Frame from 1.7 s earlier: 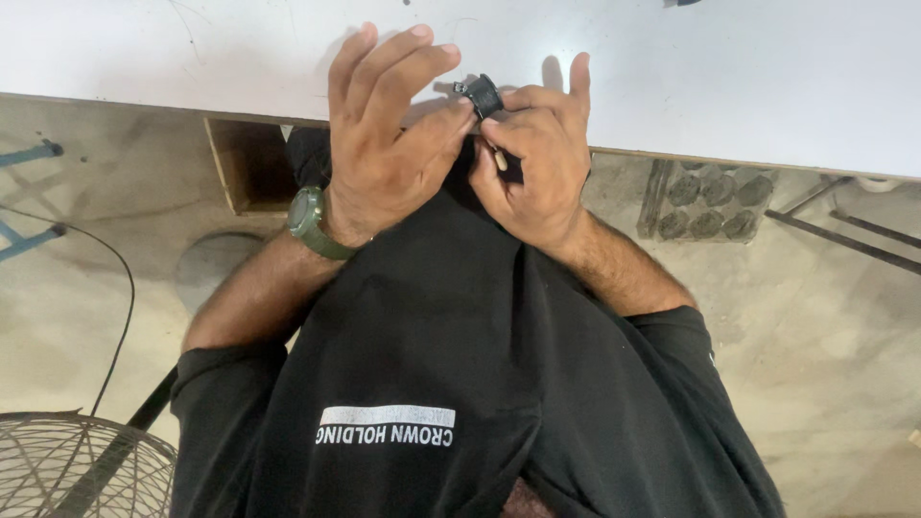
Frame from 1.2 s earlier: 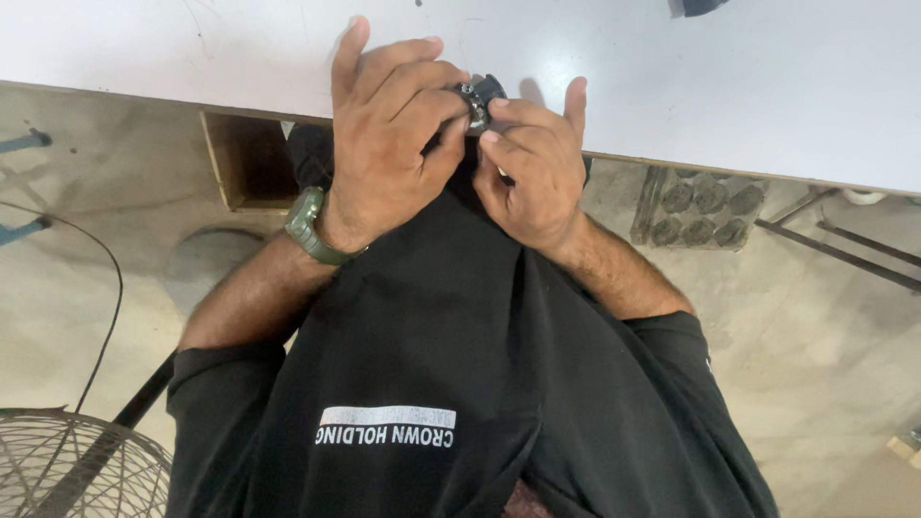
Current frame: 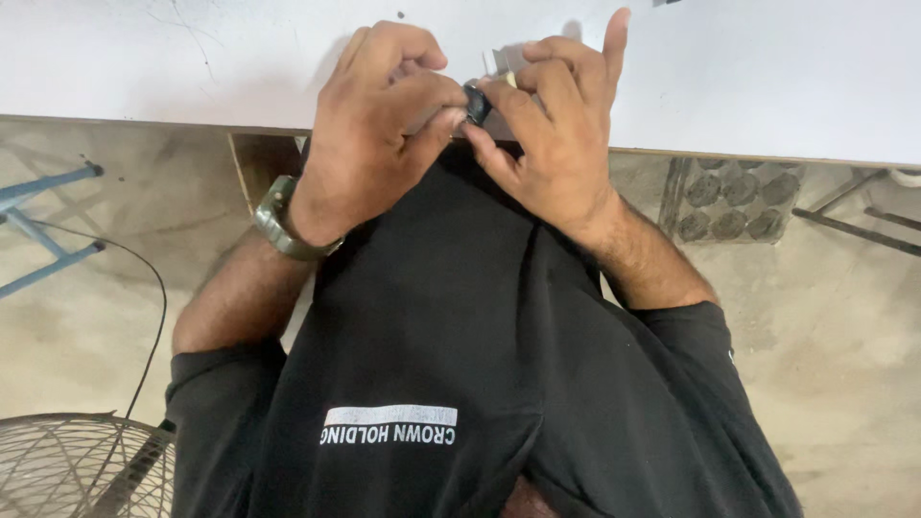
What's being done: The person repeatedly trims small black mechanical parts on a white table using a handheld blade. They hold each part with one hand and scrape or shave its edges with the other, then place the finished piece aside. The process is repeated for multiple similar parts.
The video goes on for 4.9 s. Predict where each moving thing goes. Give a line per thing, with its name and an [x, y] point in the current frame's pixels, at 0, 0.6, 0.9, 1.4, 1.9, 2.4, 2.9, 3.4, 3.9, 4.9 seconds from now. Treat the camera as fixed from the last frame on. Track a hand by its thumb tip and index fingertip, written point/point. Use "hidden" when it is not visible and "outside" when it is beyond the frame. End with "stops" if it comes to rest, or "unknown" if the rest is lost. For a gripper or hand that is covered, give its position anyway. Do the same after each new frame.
small blade with taped handle: [507, 76] [498, 150] [503, 152] [592, 62] [547, 50] [496, 74] [489, 147] [490, 152] [490, 155] [500, 63]
small black mechanical part: [476, 104] [483, 100] [484, 99] [574, 8] hidden hidden hidden hidden hidden hidden
small black mechanical part: hidden hidden hidden hidden outside [457, 98] [466, 96] [467, 96] [464, 99] [462, 91]
right hand: [484, 134]/[491, 95] [484, 142]/[495, 133] [490, 142]/[497, 133] [578, 69]/[595, 49] [518, 109]/[525, 65] [467, 127]/[474, 82] [478, 146]/[495, 136] [478, 129]/[480, 129] [477, 132]/[481, 133] [477, 123]/[481, 79]

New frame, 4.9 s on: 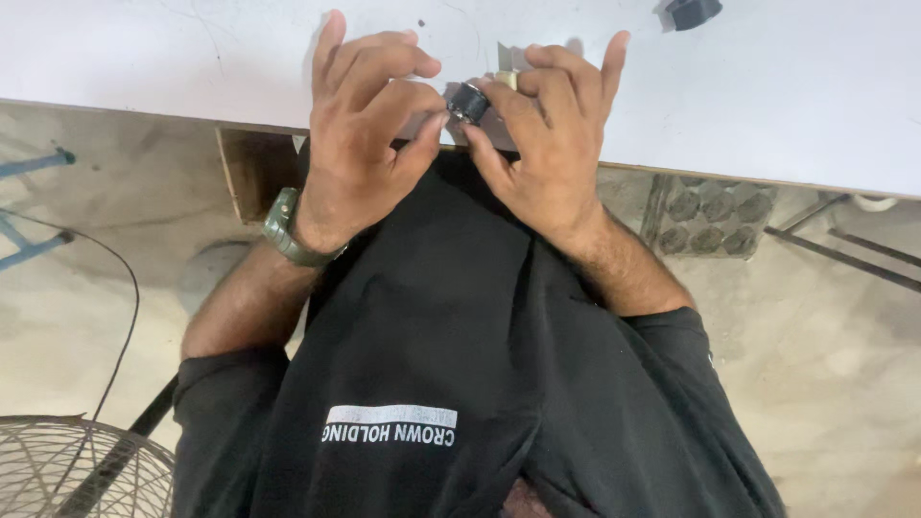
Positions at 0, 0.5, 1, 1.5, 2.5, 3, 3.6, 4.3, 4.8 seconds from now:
small blade with taped handle: [507, 78] [491, 90] [510, 86] [524, 104] [606, 81] outside [443, 172] [572, 107] [525, 60]
small black mechanical part: [468, 102] [457, 117] [467, 115] [473, 113] outside outside hidden hidden hidden
small black mechanical part: hidden hidden hidden hidden hidden hidden [400, 115] [401, 84] [482, 89]
right hand: [481, 133]/[488, 92] [471, 149]/[479, 112] [487, 146]/[491, 107] [494, 145]/[503, 115] [581, 75]/[594, 58] outside [450, 179]/[460, 165] [565, 133]/[555, 124] [465, 125]/[506, 71]

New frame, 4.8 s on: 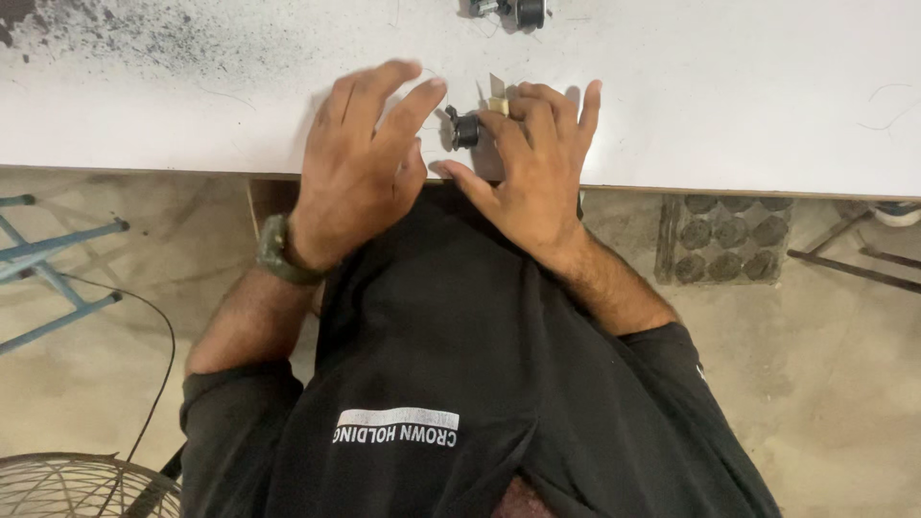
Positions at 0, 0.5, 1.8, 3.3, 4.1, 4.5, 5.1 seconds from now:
small blade with taped handle: [498, 104] [501, 113] [499, 200] [505, 135] [513, 135] [502, 202] [633, 115]
small black mechanical part: [463, 131] [468, 131] [464, 128] [475, 131] [475, 136] [457, 144] [620, 17]
left hand: [414, 142]/[435, 95] [457, 158]/[461, 146] [465, 174]/[463, 173] [448, 157]/[444, 150] [453, 160]/[441, 155] [468, 169]/[457, 162] [551, 49]/outside
right hand: [452, 163]/[482, 114] [477, 166]/[485, 125] [483, 187]/[487, 179] [478, 176]/[487, 142] [484, 178]/[493, 152] [491, 192]/[497, 183] [617, 125]/[630, 109]

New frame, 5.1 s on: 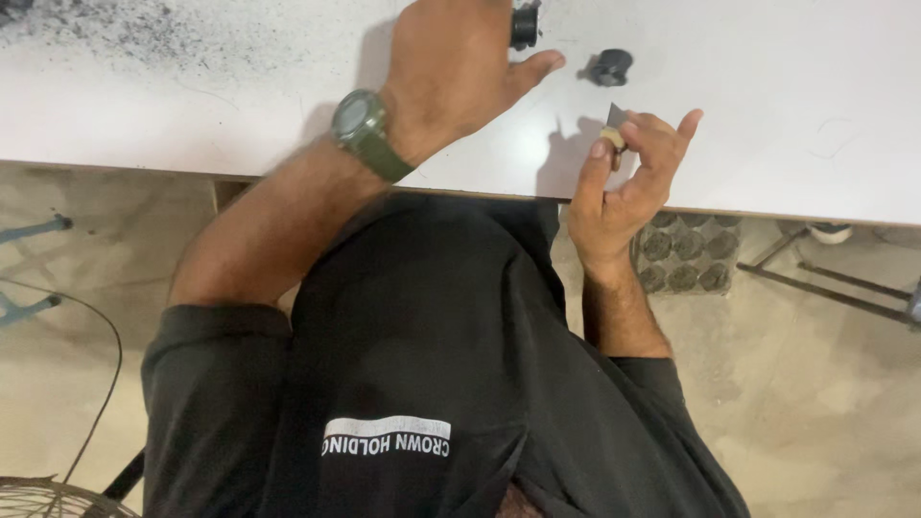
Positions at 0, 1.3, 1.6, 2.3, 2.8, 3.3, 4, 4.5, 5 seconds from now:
small blade with taped handle: [613, 135] [532, 142] [578, 123] [506, 196] [487, 202] [481, 208] [480, 203] [488, 138] [472, 142]
small black mechanical part: [524, 24] [502, 135] [505, 126] [493, 153] [474, 157] [466, 160] [466, 155] [459, 160] [455, 167]
left hand: [536, 67]/[505, 17] [474, 177]/[458, 157] [487, 157]/[479, 139] [459, 177]/[452, 167] [448, 181]/[449, 170] [441, 179]/[442, 175] [435, 175]/[436, 174] [433, 161]/[432, 151] [438, 178]/[438, 173]
right hand: [597, 144]/[610, 129] [495, 164]/[526, 138] [552, 155]/[556, 127] [498, 190]/[513, 183] [475, 191]/[486, 183] [472, 193]/[479, 190] [474, 190]/[474, 189] [455, 181]/[473, 146] [452, 189]/[466, 160]

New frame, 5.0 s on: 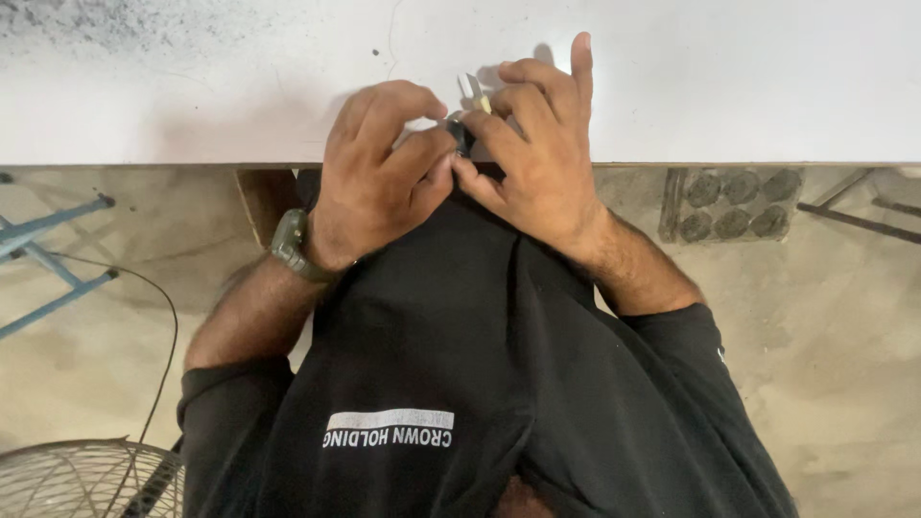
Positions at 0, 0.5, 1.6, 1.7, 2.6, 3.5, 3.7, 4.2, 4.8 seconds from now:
small blade with taped handle: [479, 101] [512, 137] [584, 92] [578, 93] [526, 142] [490, 186] [490, 183] [491, 179] [491, 149]
small black mechanical part: [459, 134] [458, 131] outside stops
right hand: [461, 156]/[474, 123] [489, 160]/[491, 142] [584, 104]/[598, 88] [572, 112]/[572, 98] [492, 161]/[500, 146] [475, 167]/[481, 162] [479, 165]/[482, 162] [479, 150]/[476, 159] [488, 147]/[480, 147]

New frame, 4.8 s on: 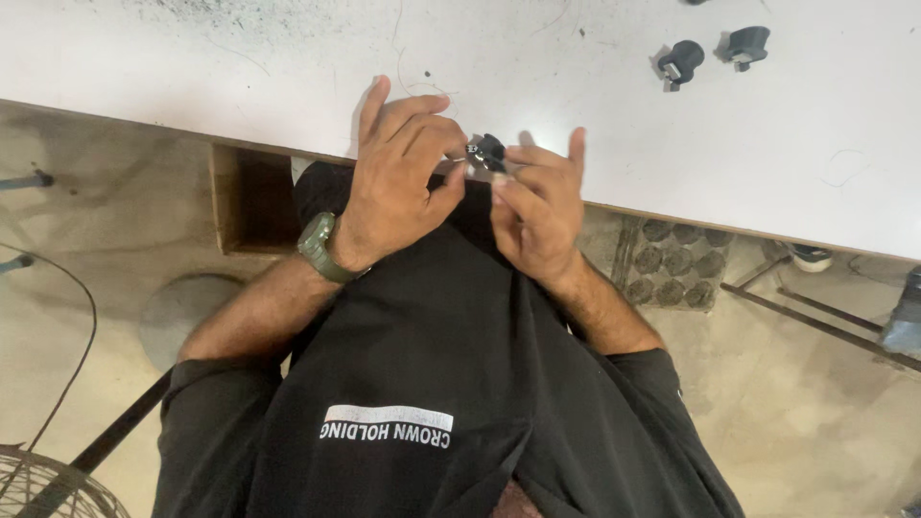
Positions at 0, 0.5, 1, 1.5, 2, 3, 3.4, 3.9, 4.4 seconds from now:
small blade with taped handle: [502, 178] [511, 135] [505, 135] [510, 134] [498, 202] [608, 130] [508, 116] [507, 135] [492, 189]
small black mechanical part: [486, 151] [482, 151] [481, 148] [484, 153] [482, 155] [663, 56] stops
small black mechanical part: hidden hidden hidden hidden hidden [541, 14] [463, 148] [471, 151] [475, 148]
left hand: [459, 160]/[460, 146] [451, 167]/[454, 145] [437, 161]/[443, 157] [453, 154]/[447, 150] [459, 163]/[450, 162] [532, 31]/[537, 3] [455, 162]/[459, 136] [422, 184]/[421, 180] [453, 165]/[447, 151]
right hand: [498, 177]/[496, 173] [469, 168]/[492, 140] [470, 168]/[488, 142] [477, 173]/[496, 143] [487, 191]/[495, 183] [597, 149]/[591, 140] [474, 177]/[491, 126] [471, 180]/[491, 145] [486, 187]/[495, 176]

